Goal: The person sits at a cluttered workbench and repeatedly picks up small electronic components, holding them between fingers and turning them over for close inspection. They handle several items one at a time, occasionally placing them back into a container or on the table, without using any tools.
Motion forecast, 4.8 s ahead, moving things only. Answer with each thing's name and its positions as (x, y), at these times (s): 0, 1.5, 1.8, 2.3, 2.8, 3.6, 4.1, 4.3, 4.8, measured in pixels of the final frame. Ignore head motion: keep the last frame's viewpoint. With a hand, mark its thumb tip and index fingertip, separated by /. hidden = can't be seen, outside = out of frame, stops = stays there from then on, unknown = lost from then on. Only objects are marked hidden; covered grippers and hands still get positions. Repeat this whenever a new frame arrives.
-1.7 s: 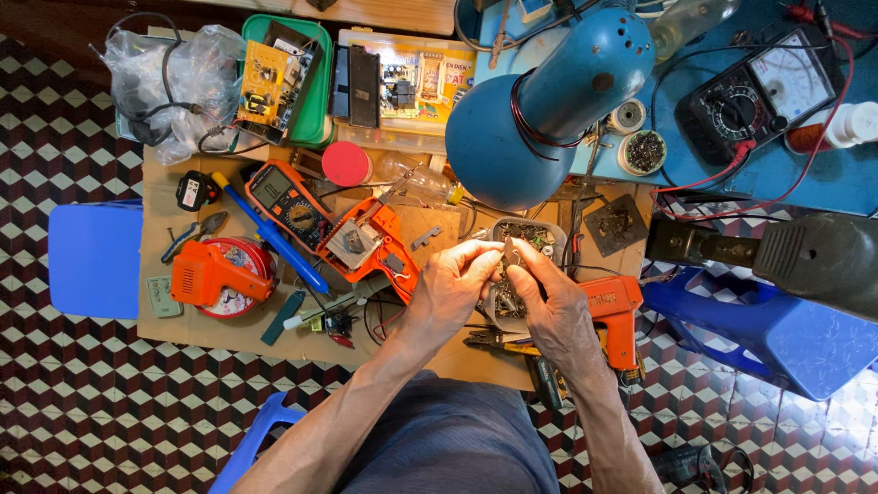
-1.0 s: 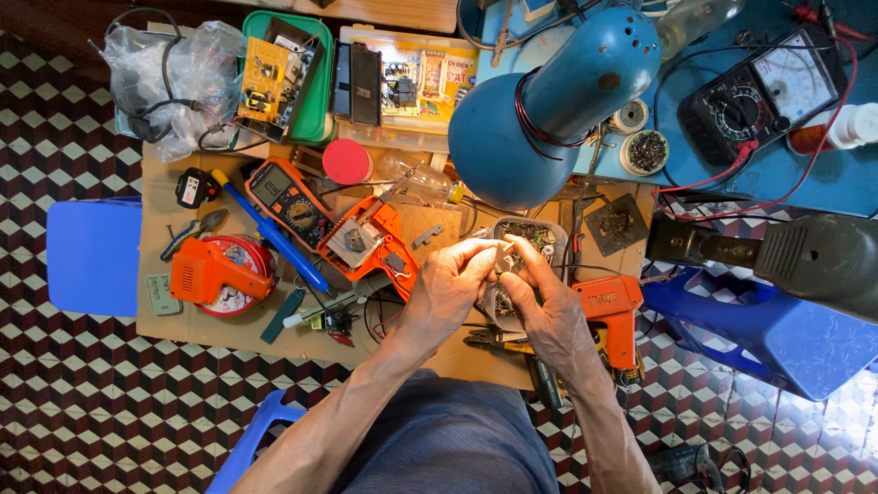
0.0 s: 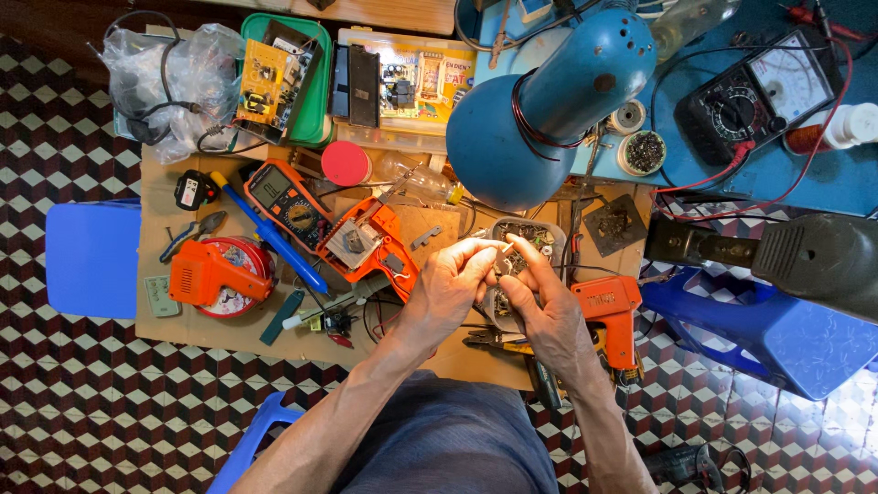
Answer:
thin wooden swab stick: (503, 258) (514, 279) (523, 275) (527, 248) (521, 256) (517, 253) stops
small dark metal component: (425, 237) hidden hidden (437, 217) (479, 230) (476, 231) (471, 233) (470, 233) (478, 237)
left hand: (492, 255)/(508, 252) (424, 237)/(425, 231) (421, 233)/(424, 223) (432, 236)/(427, 222) (473, 239)/(469, 228) (485, 244)/(481, 222) (488, 245)/(483, 228) (486, 245)/(478, 229) (482, 245)/(489, 224)
right hand: (508, 282)/(512, 238) (519, 296)/(512, 288) (525, 282)/(523, 275) (532, 252)/(528, 249) (516, 255)/(514, 249) (514, 251)/(513, 249) (505, 252)/(507, 247) (504, 252)/(506, 249) (511, 248)/(513, 245)

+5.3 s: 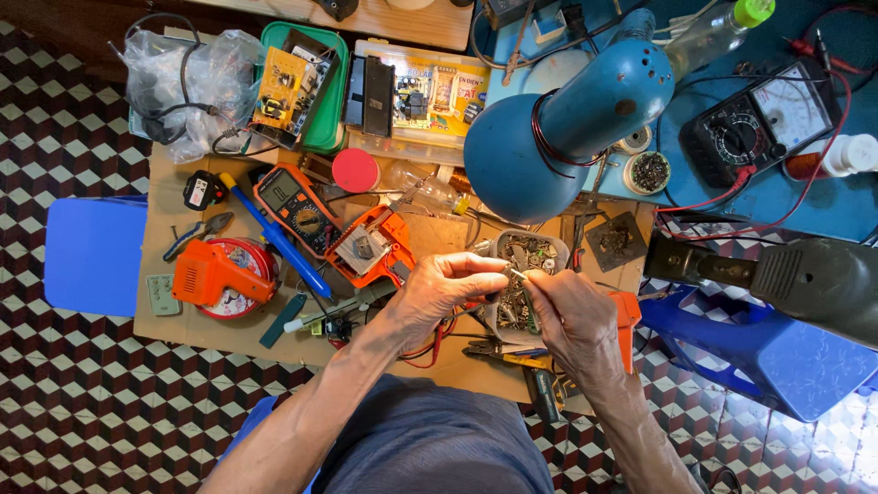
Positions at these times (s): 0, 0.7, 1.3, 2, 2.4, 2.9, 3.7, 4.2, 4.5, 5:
thin wooden swab stick: (523, 277) (520, 284) (511, 283) (508, 285) (507, 287) (506, 286) (506, 287) (510, 287) (505, 289) (503, 294)
small dark metal component: (503, 270) (504, 279) (502, 282) (500, 282) (500, 284) (500, 284) (498, 286) (499, 289) (493, 290) (492, 294)
left hand: (496, 281)/(508, 268) (498, 292)/(508, 277) (493, 291)/(505, 280) (494, 293)/(505, 280) (493, 297)/(503, 281) (493, 297)/(503, 281) (493, 298)/(503, 282) (491, 301)/(503, 284) stops
right hand: (527, 286)/(535, 283) (532, 292)/(519, 301) (515, 292)/(520, 285) (516, 292)/(514, 286) (516, 295)/(511, 291) (515, 294)/(510, 291) (519, 293)/(510, 291) stops

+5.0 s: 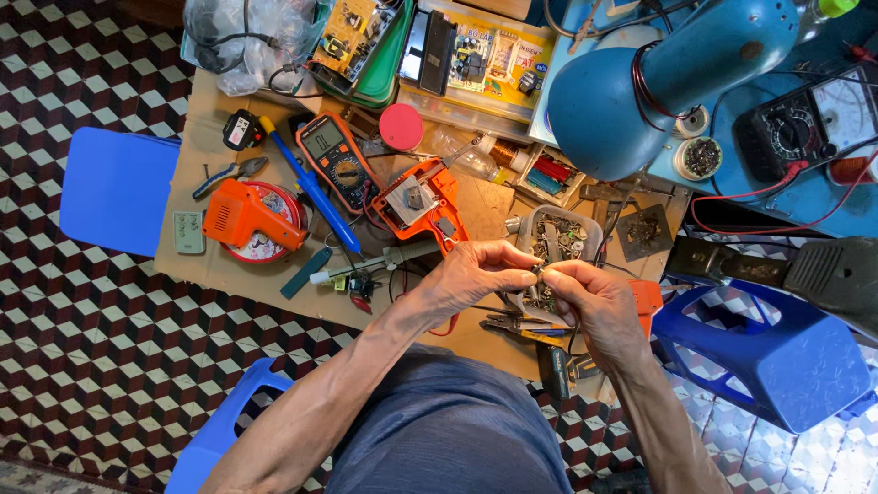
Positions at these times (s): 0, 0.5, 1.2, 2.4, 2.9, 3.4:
thin wooden swab stick: (542, 272) (540, 269) (319, 193) (439, 274) (477, 303) (427, 282)
small dark metal component: (534, 269) (496, 272) (301, 232) (410, 310) (452, 340) (415, 326)
black and yellow pliers: (519, 329) (519, 329) (519, 329) (518, 340) (516, 358) (522, 363)
left hand: (529, 279)/(538, 265) (496, 265)/(501, 253) (286, 223)/(289, 208) (402, 300)/(407, 279) (445, 332)/(445, 308) (407, 319)/(404, 299)
right hand: (553, 276)/(541, 278) (614, 246)/(603, 238) (462, 350)/(462, 339) (516, 344)/(521, 323) (502, 336)/(502, 325) (611, 346)/(605, 335)

